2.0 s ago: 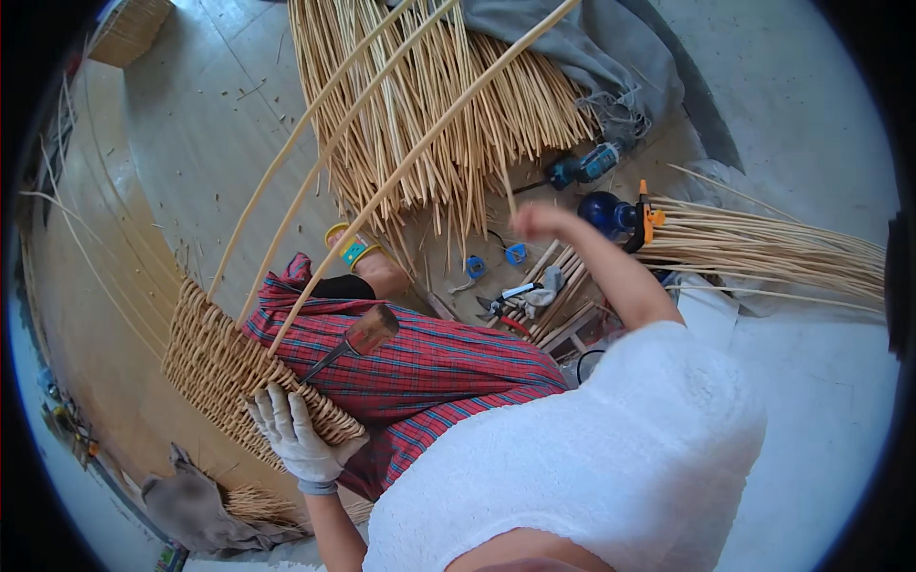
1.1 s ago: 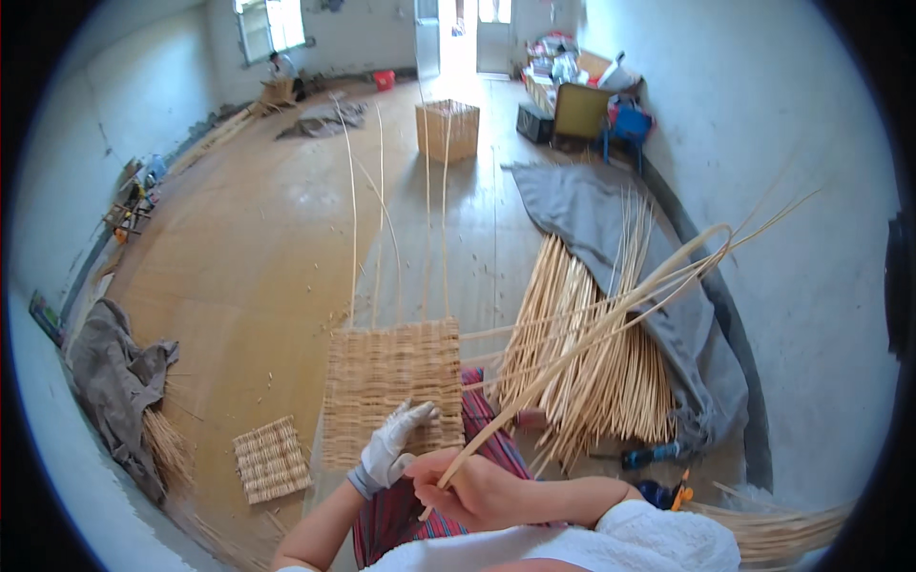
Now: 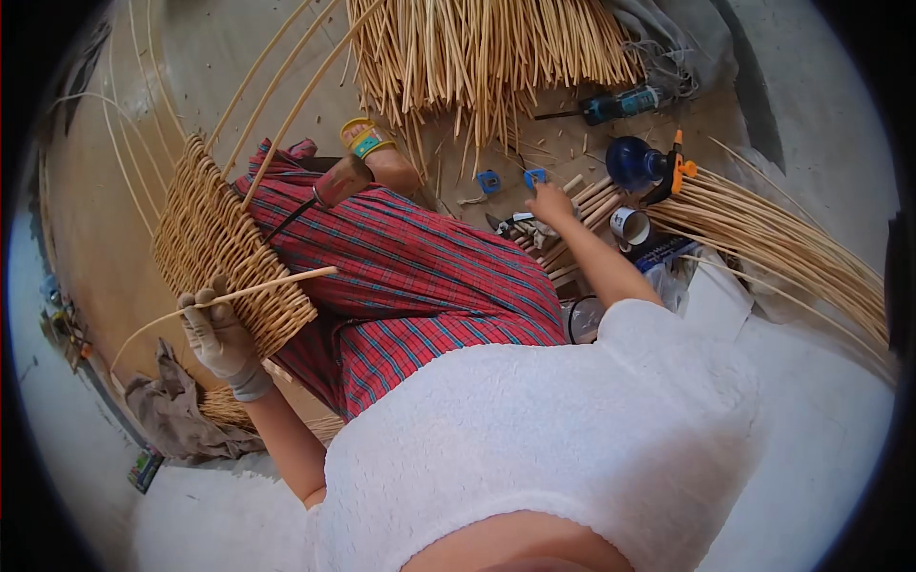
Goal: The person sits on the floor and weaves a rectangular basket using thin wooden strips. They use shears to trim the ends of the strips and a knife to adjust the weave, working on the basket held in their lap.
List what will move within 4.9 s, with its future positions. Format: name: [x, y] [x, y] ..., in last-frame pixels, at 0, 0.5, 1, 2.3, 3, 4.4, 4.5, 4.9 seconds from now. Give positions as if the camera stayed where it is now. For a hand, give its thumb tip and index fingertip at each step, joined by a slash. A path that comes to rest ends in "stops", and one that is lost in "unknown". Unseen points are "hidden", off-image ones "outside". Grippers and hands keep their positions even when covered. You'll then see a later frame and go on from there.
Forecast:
large woven wicker panel with spokes: [222, 255] [225, 274] [225, 267] [210, 276] [226, 274] [232, 273] [230, 269] [231, 266]
wooden-handled knife: [321, 194] [339, 190] [333, 168] [311, 171] [309, 195] [376, 84] [414, 129] [364, 232]
red-handled shears: [510, 230] [466, 234] [393, 242] [495, 67] stops
thin wooden strip: [215, 300] [214, 298] [204, 288] [105, 275] [374, 69] [337, 152] [329, 137] [333, 133]
left hand: [188, 317]/[189, 295] [197, 298]/[199, 280] [215, 284]/[220, 271] [287, 289]/[271, 269] [339, 319]/[253, 247] [327, 315]/[240, 249] [330, 316]/[241, 247] unknown
right hand: [526, 204]/[538, 190] [510, 229]/[520, 210] [438, 252]/[401, 205] [237, 309]/[224, 284] [333, 134]/[325, 138] [393, 123]/[383, 112] [424, 147]/[415, 127] [407, 243]/[343, 238]

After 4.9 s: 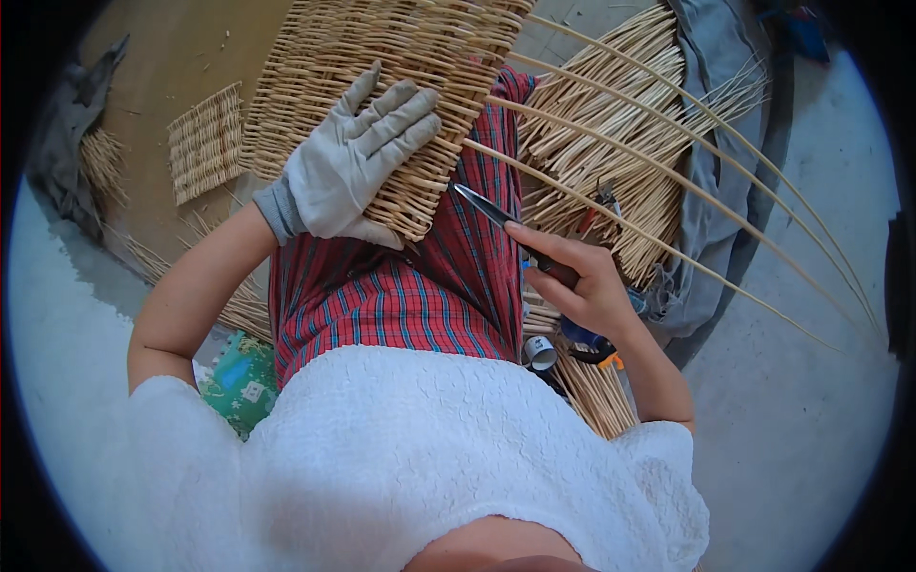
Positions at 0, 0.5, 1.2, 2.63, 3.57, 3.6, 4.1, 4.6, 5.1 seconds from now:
large woven wicker panel with spokes: [383, 94] [387, 91] [384, 91] [405, 66] [396, 76] [396, 78] [400, 84] stops
wooden-handled knife: [524, 240] [520, 218] [496, 206] [496, 219] [530, 222] [530, 222] [526, 229] [531, 234] [517, 203]
thin wooden strip: [646, 226] [647, 226] [638, 248] [662, 243] [642, 219] [643, 218] [636, 221] [636, 216] [622, 195]
thin wooden strip: hidden hidden hidden [622, 212] [653, 325] [661, 325] [655, 315] [653, 291] [660, 253]
right hand: [534, 278]/[513, 227] [543, 241]/[506, 212] [498, 233]/[460, 203] [612, 217]/[601, 198] [577, 235]/[589, 234] [578, 239]/[589, 238] [542, 221]/[514, 205] [567, 227]/[529, 208] [533, 200]/[500, 182]

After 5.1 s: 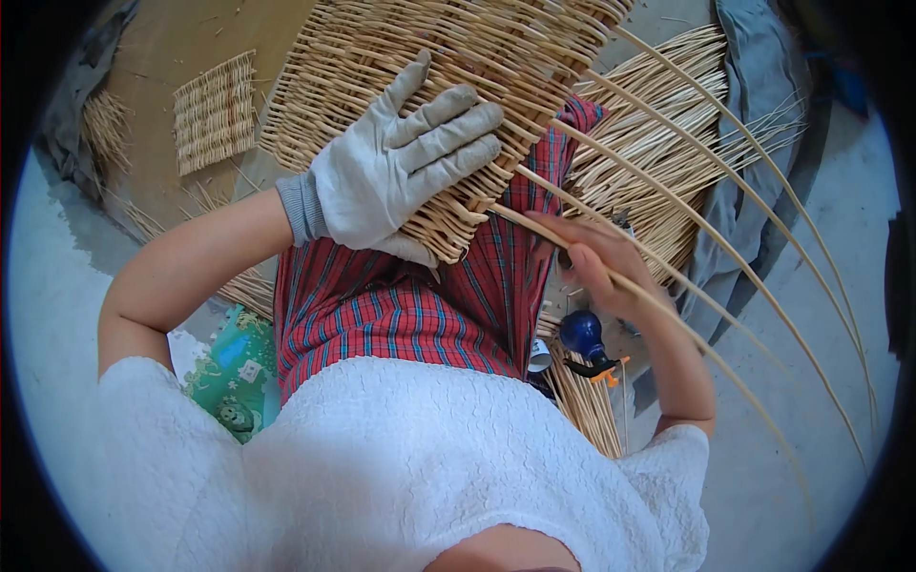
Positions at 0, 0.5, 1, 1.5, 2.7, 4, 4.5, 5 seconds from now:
large woven wicker panel with spokes: [437, 100] [433, 104] [419, 93] [416, 101] [417, 92] [441, 59] [458, 67] [428, 85]
wooden-handled knife: [548, 243] [551, 241] [628, 250] [555, 306] [520, 272] [510, 271] [531, 269] [548, 286]
thin wooden strip: [658, 262] [678, 290] [688, 272] [685, 279] [683, 259] [685, 234] [701, 243] [687, 248]
thin wooden strip: [680, 323] [691, 314] [700, 292] [678, 336] [683, 328] [677, 308] [694, 310] [692, 318]
thin wooden strip: hidden hidden hidden hidden hidden hidden [596, 186] [650, 345]
left hand: [424, 270]/[497, 138] [430, 260]/[499, 136] [431, 236]/[465, 170] [428, 241]/[488, 151] [428, 243]/[505, 144] [417, 230]/[477, 134] [437, 231]/[493, 133] [445, 242]/[513, 145]
right hand: [567, 246]/[533, 214] [537, 251]/[528, 208] [622, 240]/[597, 217] [543, 323]/[547, 274] [525, 292]/[502, 253] [565, 224]/[572, 222] [541, 201]/[543, 199] [582, 325]/[605, 325]

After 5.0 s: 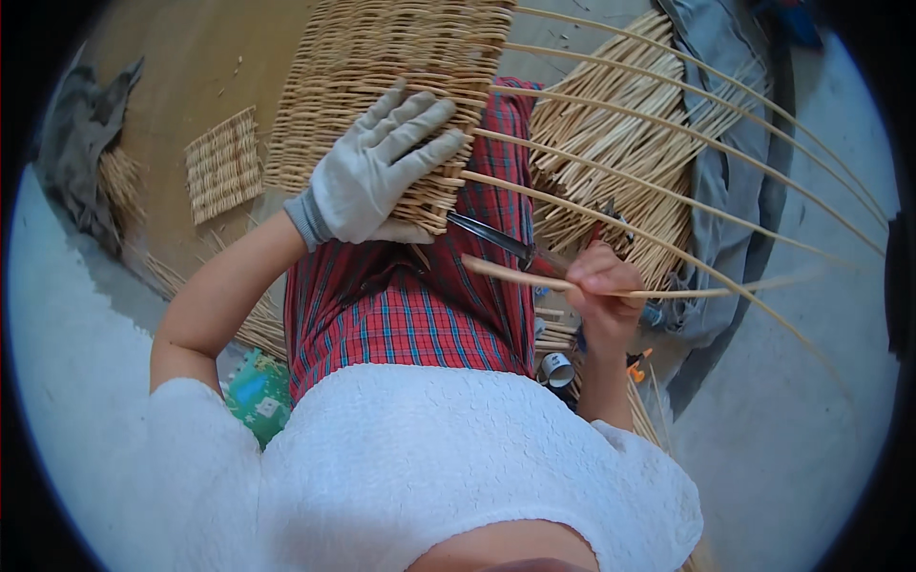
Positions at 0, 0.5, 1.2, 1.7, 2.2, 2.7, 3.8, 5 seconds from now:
large woven wicker panel with spokes: [386, 97] [390, 98] [382, 101] [381, 102] [386, 91] [387, 96] [417, 202] [401, 200]
wooden-handled knife: [527, 256] [530, 246] [525, 221] [543, 232] [552, 223] [610, 219] [415, 308] [394, 311]
thin wooden strip: [651, 186] [673, 192] [673, 184] [682, 199] [706, 202] [694, 189] hidden hidden
thin wooden strip: [680, 255] [699, 257] [683, 230] [692, 247] [705, 250] [690, 233] hidden hidden
thin wooden strip: [644, 293] [651, 318] [682, 218] [662, 282] [691, 308] [683, 285] hidden hidden
left hand: [427, 234]/[463, 130] [437, 233]/[470, 133] [441, 232]/[472, 132] [448, 231]/[474, 129] [449, 213]/[480, 156] [433, 186]/[472, 157] [427, 64]/[382, 47] [390, 80]/[357, 80]
right hand: [570, 289]/[591, 281] [531, 267]/[534, 253] [507, 217]/[486, 209] [533, 244]/[529, 215] [538, 247]/[545, 228] [606, 240]/[615, 231] [423, 323]/[414, 295] [512, 246]/[528, 241]

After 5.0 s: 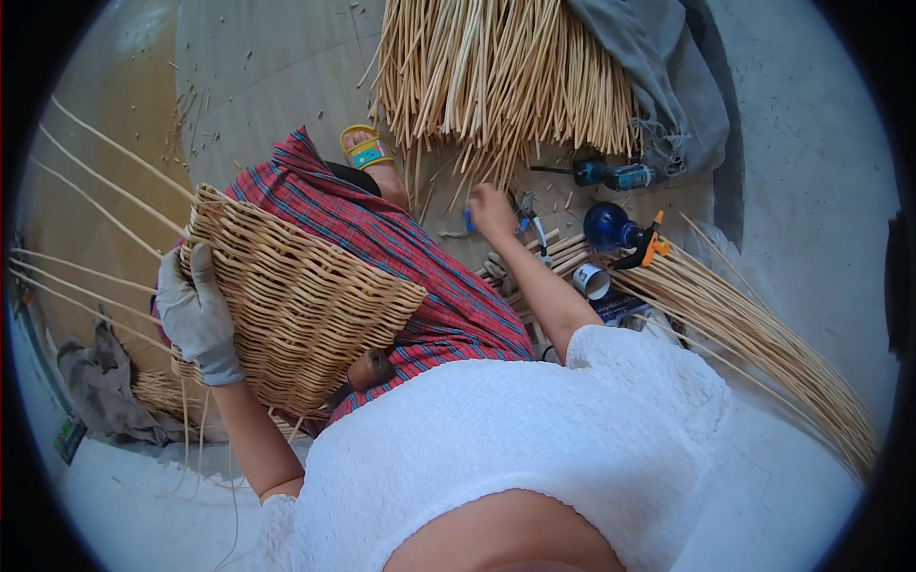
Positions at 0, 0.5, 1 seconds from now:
thin wooden strip: hidden [514, 105] outside
left hand: [200, 244]/[196, 250] [216, 245]/[203, 239] [251, 231]/[225, 223]
right hand: [467, 208]/[480, 192] [488, 197]/[490, 193] [347, 113]/[350, 108]

